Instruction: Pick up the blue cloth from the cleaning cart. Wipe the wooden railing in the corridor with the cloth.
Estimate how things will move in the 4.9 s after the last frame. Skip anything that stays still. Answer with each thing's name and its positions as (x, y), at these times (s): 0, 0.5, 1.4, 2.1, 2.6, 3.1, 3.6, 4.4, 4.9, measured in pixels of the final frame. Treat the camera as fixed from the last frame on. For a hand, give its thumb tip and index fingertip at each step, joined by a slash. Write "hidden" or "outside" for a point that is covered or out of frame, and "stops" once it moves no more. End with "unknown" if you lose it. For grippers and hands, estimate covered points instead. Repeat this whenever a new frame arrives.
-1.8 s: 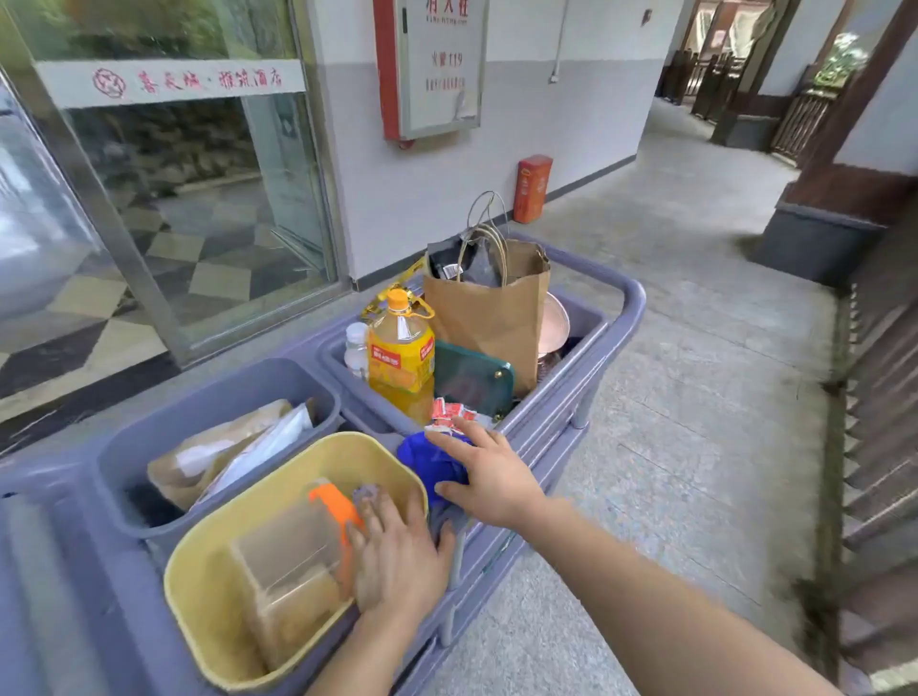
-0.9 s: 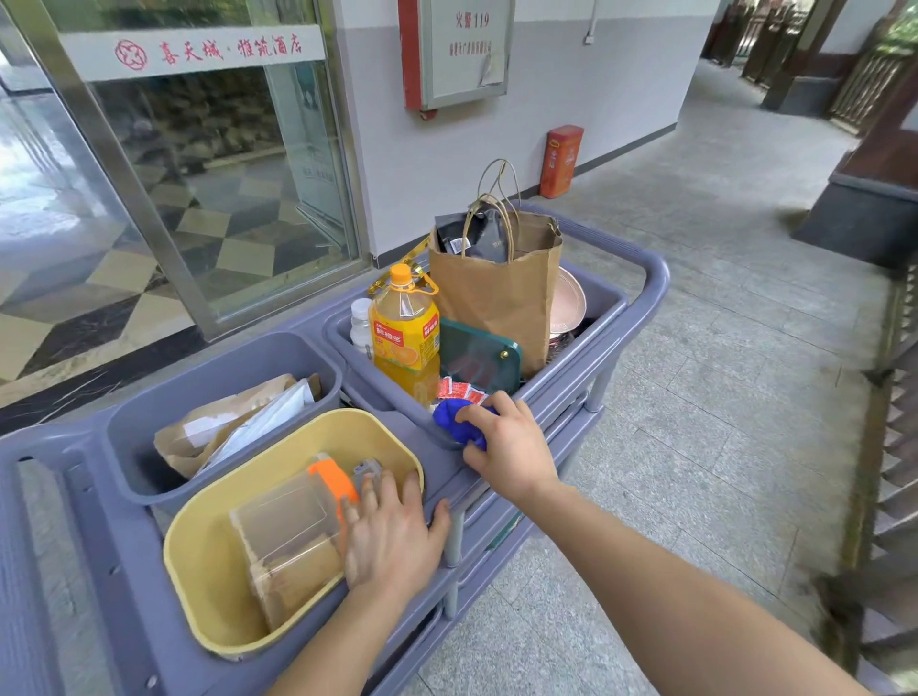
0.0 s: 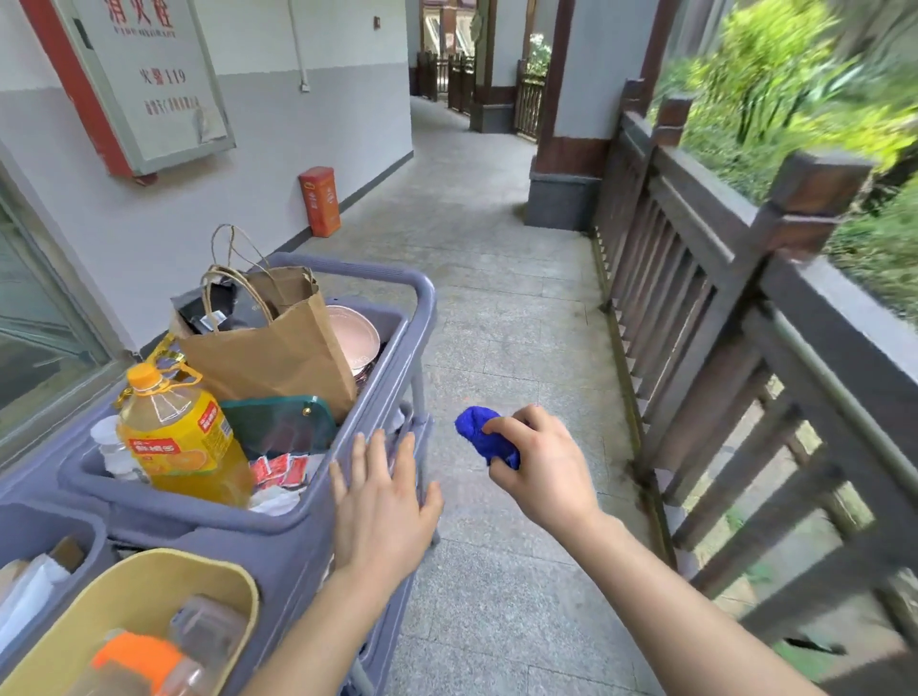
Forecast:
blue cloth: (486, 436) (767, 481) outside outside outside outside outside outside outside
left hand: (431, 481)/(403, 440) (636, 483)/(610, 436) outside outside outside outside outside outside outside
right hand: (498, 462)/(488, 432) (776, 519)/(773, 486) outside unknown

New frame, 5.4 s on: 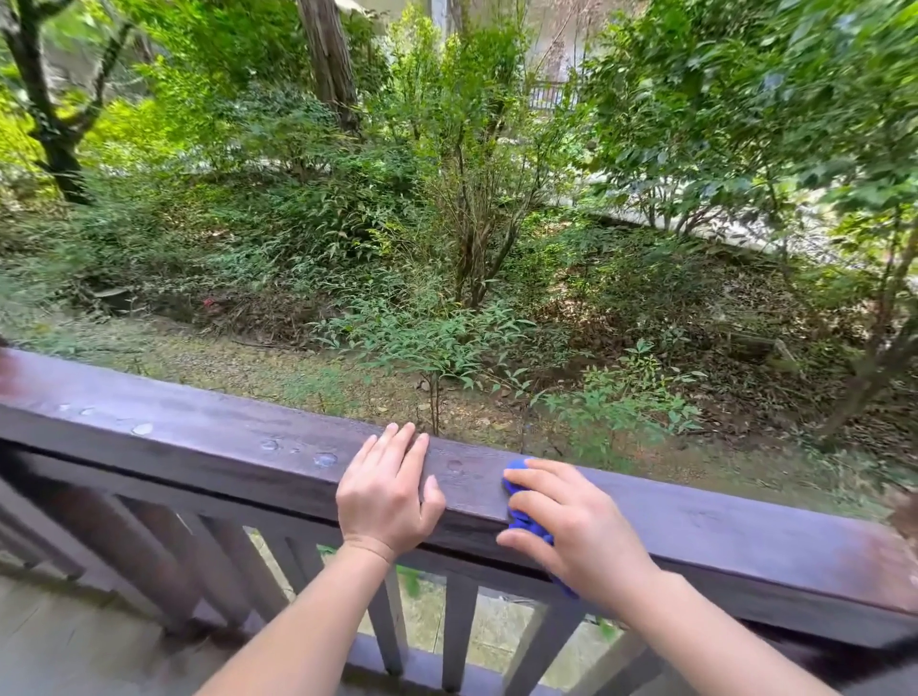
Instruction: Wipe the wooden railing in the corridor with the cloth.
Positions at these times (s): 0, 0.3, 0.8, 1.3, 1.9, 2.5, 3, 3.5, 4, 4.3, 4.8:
blue cloth: (524, 509) (512, 506) (472, 502) (441, 490) (382, 477) (340, 471) (299, 466) (330, 437) (297, 454) (276, 454) (283, 416)
left hand: (424, 473)/(420, 440) (426, 475)/(420, 442) (428, 473)/(420, 439) (405, 470)/(418, 445) (233, 421)/(249, 405) (237, 429)/(251, 404) stops
right hand: (501, 534)/(518, 511) (482, 449)/(498, 460) (464, 472)/(462, 444) (435, 468)/(433, 454) (376, 438)/(383, 433) (342, 438)/(345, 432) (289, 458)/(300, 452) (309, 462)/(321, 428) (278, 468)/(284, 456) (262, 470)/(268, 454) (272, 417)/(281, 404)

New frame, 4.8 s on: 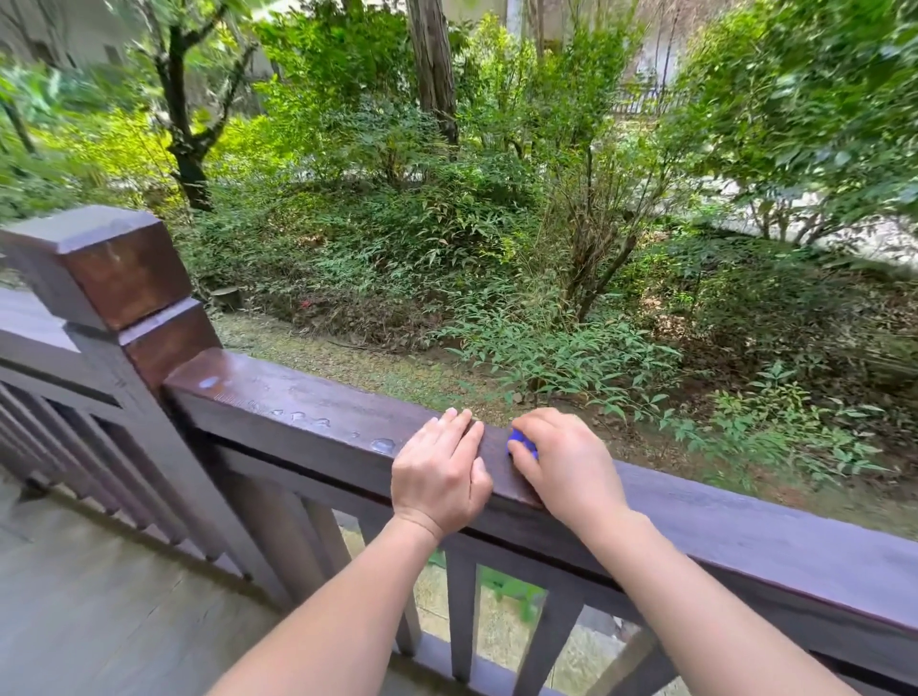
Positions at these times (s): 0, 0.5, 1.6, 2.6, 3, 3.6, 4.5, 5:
blue cloth: (524, 443) (496, 464) (396, 443) (408, 437) (355, 441) (318, 432) (320, 407) (272, 414)
left hand: (476, 456)/(478, 426) (473, 450)/(484, 434) (286, 388)/(298, 380) (285, 390)/(292, 388) (186, 305)/(192, 281) (109, 235)/(130, 230) (106, 240)/(129, 231) (106, 243)/(130, 233)
right hand: (516, 445)/(517, 429) (491, 474)/(485, 451) (387, 436)/(391, 425) (412, 408)/(417, 395) (365, 409)/(368, 400) (308, 417)/(322, 399) (300, 414)/(315, 388) (255, 428)/(265, 410)

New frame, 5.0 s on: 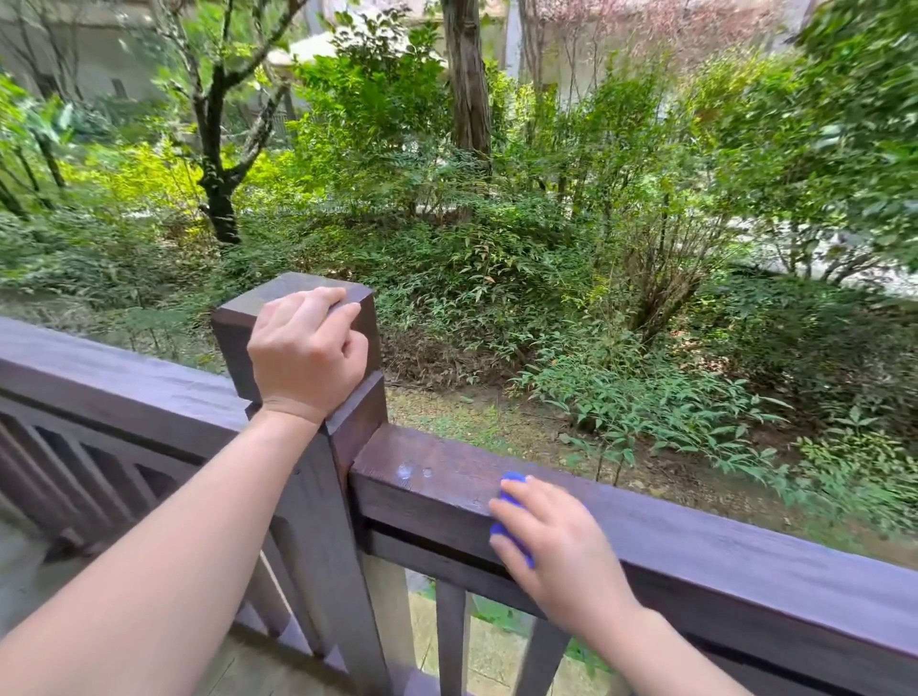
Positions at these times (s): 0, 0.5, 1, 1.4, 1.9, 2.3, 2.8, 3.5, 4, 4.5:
blue cloth: (509, 517) (549, 466) (543, 484) (465, 495) (441, 462) (430, 463) (411, 466) (384, 458) (389, 432) (508, 475)
right hand: (496, 536)/(495, 510) (543, 424)/(551, 409) (522, 499)/(522, 470) (456, 526)/(454, 497) (439, 457)/(444, 439) (424, 486)/(427, 468) (410, 468)/(414, 451) (387, 461)/(392, 453) (384, 433)/(395, 417) (505, 490)/(513, 461)

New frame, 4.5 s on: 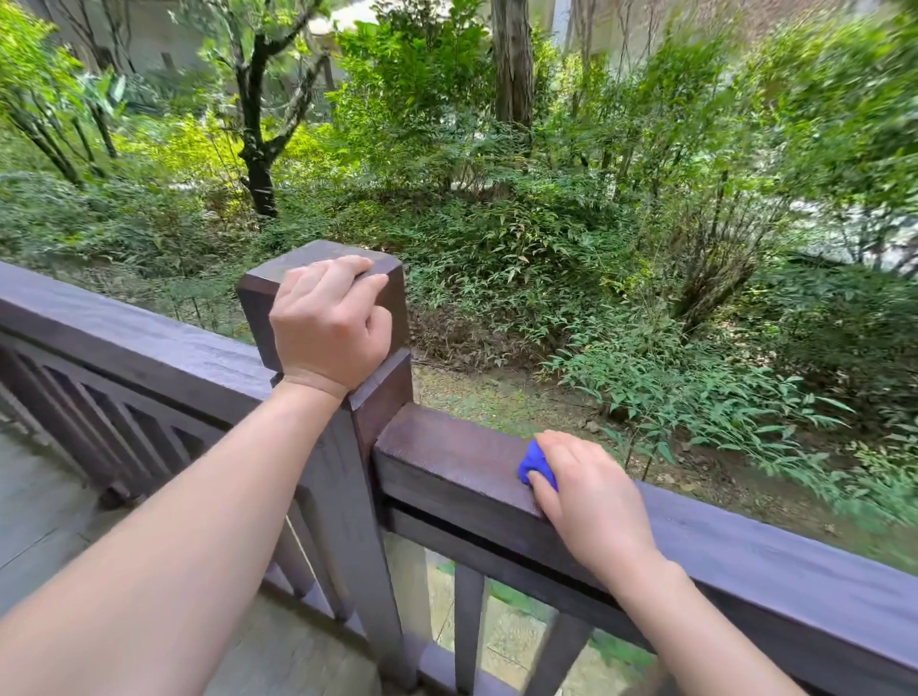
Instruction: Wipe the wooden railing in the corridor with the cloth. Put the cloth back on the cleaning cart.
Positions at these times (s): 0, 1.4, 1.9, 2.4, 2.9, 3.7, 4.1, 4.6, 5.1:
blue cloth: (536, 464) (421, 481) (457, 517) outside hidden hidden hidden hidden hidden
left hand: (363, 296)/(384, 281) (372, 312)/(382, 285) (360, 550)/(307, 476) outside unknown
right hand: (533, 479)/(542, 450) (429, 480)/(413, 464) (462, 522)/(432, 485) outside unknown

